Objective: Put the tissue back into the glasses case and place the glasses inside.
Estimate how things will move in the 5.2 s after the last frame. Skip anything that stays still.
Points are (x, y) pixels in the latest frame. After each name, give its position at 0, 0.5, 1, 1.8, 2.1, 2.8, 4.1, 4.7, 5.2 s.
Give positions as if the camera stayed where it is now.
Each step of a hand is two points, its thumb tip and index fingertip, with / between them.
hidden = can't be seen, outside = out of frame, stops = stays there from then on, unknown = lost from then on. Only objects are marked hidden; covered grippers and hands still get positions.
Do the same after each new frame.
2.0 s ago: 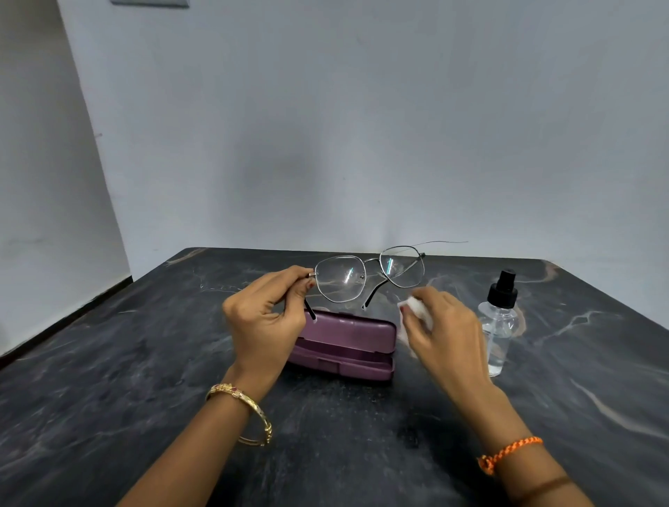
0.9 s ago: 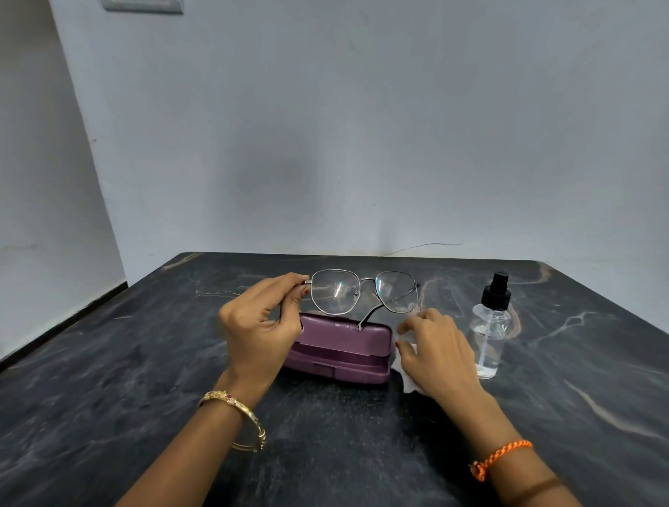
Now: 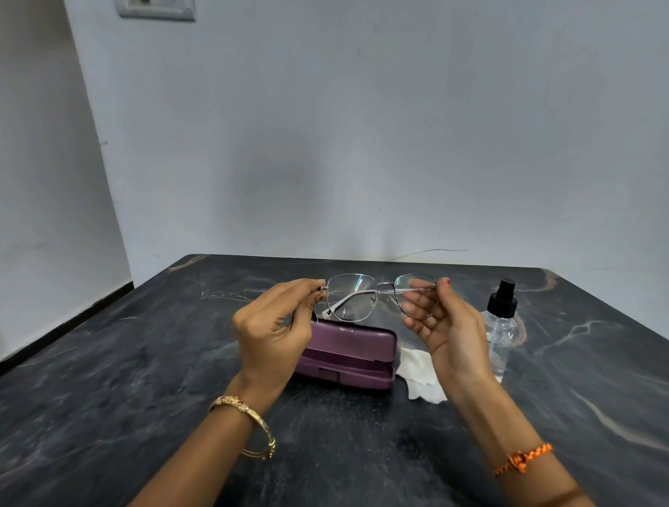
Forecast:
metal-framed glasses: (382, 296) (376, 295) (357, 300) (341, 301) (345, 305) (339, 324) (270, 387) stops
left hand: (312, 288)/(316, 277) (322, 284)/(319, 262) (306, 287)/(307, 275) (294, 285)/(300, 275) (296, 294)/(298, 285) (288, 321)/(294, 314) (222, 372)/(233, 365) (257, 294)/(255, 297) (305, 312)/(298, 317)
right hand: (437, 276)/(409, 285) (422, 284)/(396, 291) (402, 300)/(389, 303) (393, 311)/(382, 305) (395, 310)/(390, 307) (379, 335)/(381, 327) (309, 385)/(313, 379) (425, 328)/(413, 311) (428, 358)/(416, 351)

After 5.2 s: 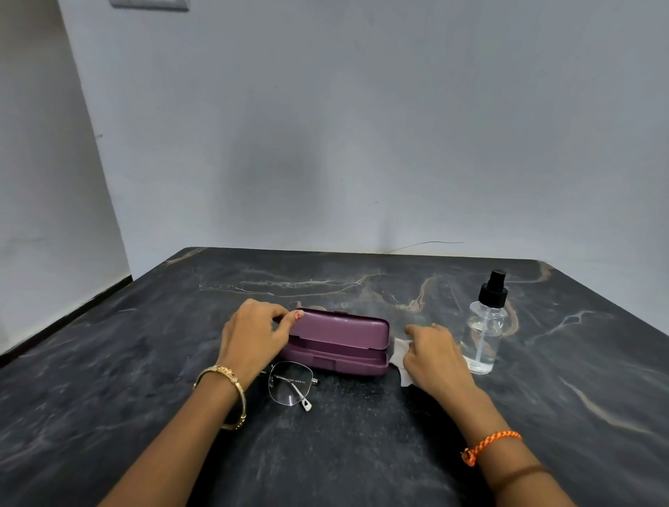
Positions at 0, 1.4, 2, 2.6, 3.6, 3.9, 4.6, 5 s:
white tissue: (403, 362) (409, 311) (388, 307) (370, 317) (376, 354) (376, 359) (382, 363) (383, 365)
purple glasses case: (332, 343) (382, 357) stops
left hand: (300, 303)/(294, 308) (355, 351)/(344, 321) (355, 304)/(355, 293) (363, 314)/(378, 314) (346, 336)/(345, 327) (350, 343)/(346, 334) (353, 345)/(349, 344) (354, 343)/(358, 343)
right hand: (420, 347)/(410, 340) (427, 287)/(414, 274) (406, 291)/(400, 281) (357, 307)/(359, 304) (424, 326)/(417, 318) (425, 335)/(421, 326) (428, 334)/(417, 328) (425, 344)/(414, 335)

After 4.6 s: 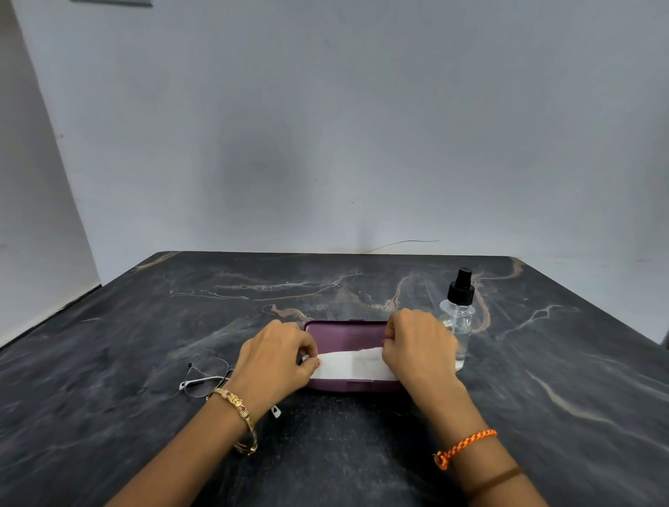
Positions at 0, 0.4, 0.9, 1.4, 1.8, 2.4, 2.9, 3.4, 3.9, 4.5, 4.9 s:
purple glasses case: (353, 356) (353, 356) (353, 356) (355, 357) (346, 354) (349, 356) (348, 355) (323, 358) (350, 355) stops
left hand: (325, 348)/(322, 347) (326, 346)/(331, 346) (330, 350)/(330, 350) (333, 354)/(339, 352) (345, 359)/(345, 355) (347, 358)/(329, 353) (345, 354)/(325, 352) (328, 325)/(319, 328) (225, 299)/(216, 330) (202, 373)/(211, 362) (180, 393)/(203, 364)
right hand: (401, 333)/(391, 328) (397, 344)/(388, 335) (375, 360)/(379, 346) (375, 374)/(382, 347) (363, 367)/(364, 357) (351, 358)/(376, 374) (347, 336)/(378, 354) (325, 321)/(345, 344) (311, 348)/(311, 348) (243, 414)/(273, 391) (241, 419)/(275, 396)

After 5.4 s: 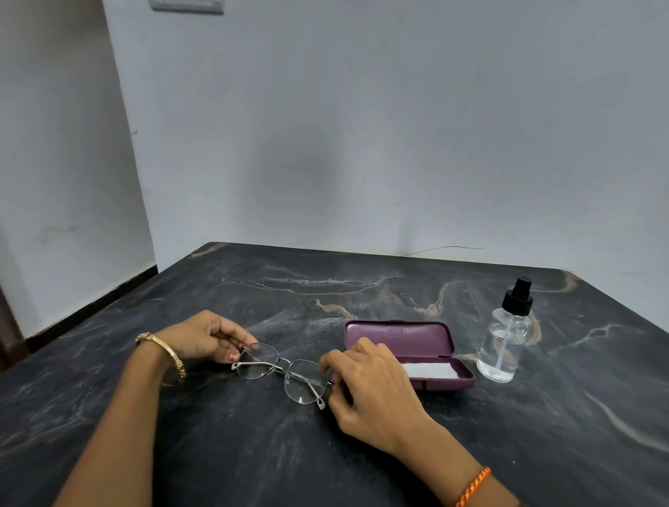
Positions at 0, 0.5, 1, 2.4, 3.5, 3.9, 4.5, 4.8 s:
metal-framed glasses: (281, 372) (283, 358) (311, 330) (395, 350) (379, 355) (378, 360) stops
left hand: (229, 363)/(253, 352) (244, 346)/(254, 342) (274, 322)/(281, 314) (349, 367)/(354, 359) (327, 364)/(336, 355) (325, 369)/(335, 359) (328, 359)/(338, 352) (328, 357)/(340, 351)
right hand: (331, 381)/(314, 359) (332, 392)/(324, 380) (365, 348)/(353, 341) (446, 340)/(425, 336) (434, 347)/(414, 341) (435, 354)/(412, 349) stops

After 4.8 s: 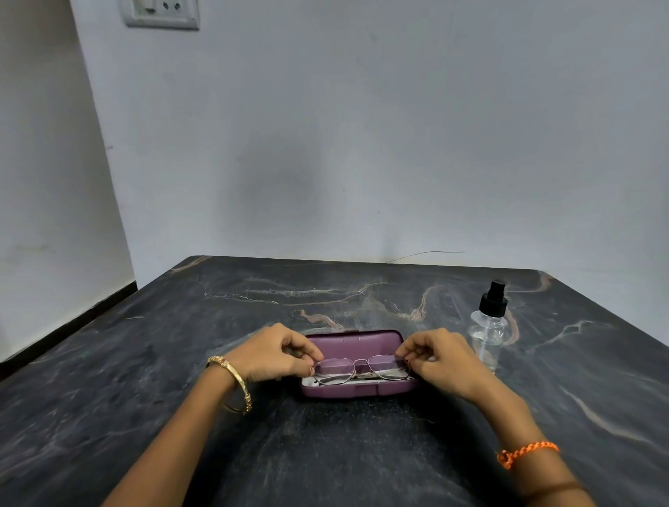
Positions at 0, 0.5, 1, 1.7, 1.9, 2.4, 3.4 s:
left hand: (313, 368)/(325, 361) (329, 378)/(328, 360) (329, 381)/(329, 355) (323, 389)/(331, 306) (324, 380)/(339, 319) (346, 386)/(353, 329) (347, 374)/(355, 326)
right hand: (417, 359)/(396, 358) (393, 346)/(389, 351) (368, 372)/(375, 329) (367, 394)/(390, 313) (363, 388)/(383, 330) (357, 371)/(360, 334) (363, 377)/(356, 327)

